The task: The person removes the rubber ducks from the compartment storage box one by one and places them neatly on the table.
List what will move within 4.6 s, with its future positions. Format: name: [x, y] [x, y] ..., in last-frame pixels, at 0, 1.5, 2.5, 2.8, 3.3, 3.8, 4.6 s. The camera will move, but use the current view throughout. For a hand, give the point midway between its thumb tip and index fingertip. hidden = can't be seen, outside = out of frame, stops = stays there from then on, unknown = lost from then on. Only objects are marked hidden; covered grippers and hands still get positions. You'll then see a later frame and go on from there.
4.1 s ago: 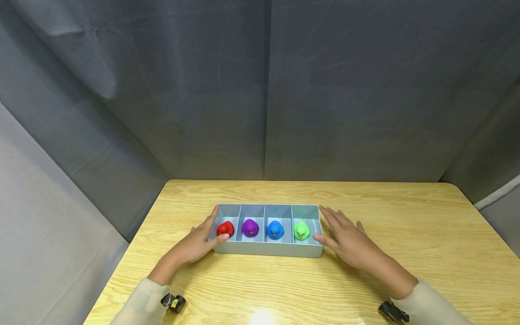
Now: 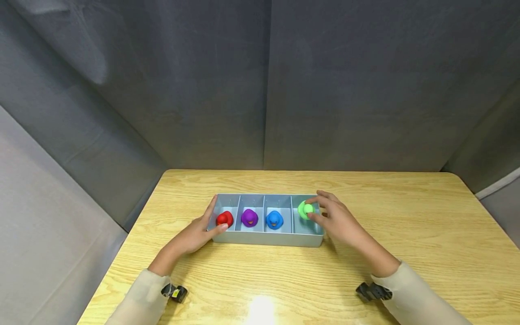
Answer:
green rubber duck: hidden [333, 211] [335, 223] stops

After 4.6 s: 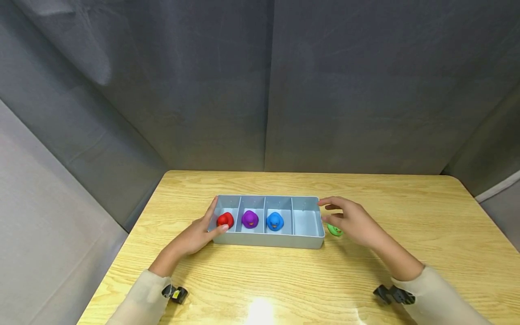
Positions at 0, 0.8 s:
right hand: [326, 210] [308, 210]

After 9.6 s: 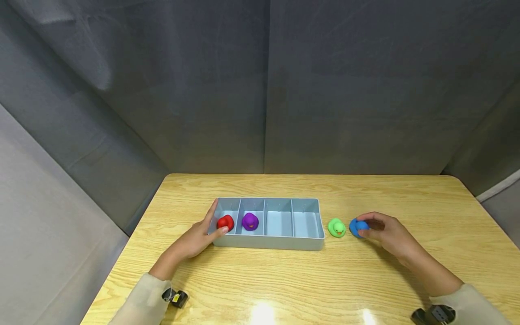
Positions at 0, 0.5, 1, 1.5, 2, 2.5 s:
right hand: [361, 224] [360, 223] [361, 216] [355, 210] [343, 212] [327, 216]

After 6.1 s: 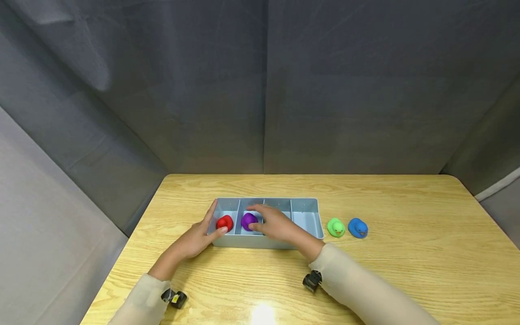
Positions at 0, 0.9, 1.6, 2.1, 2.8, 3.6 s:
purple rubber duck: [249, 222] [249, 223] [249, 225] [248, 221] [247, 213] [250, 209]

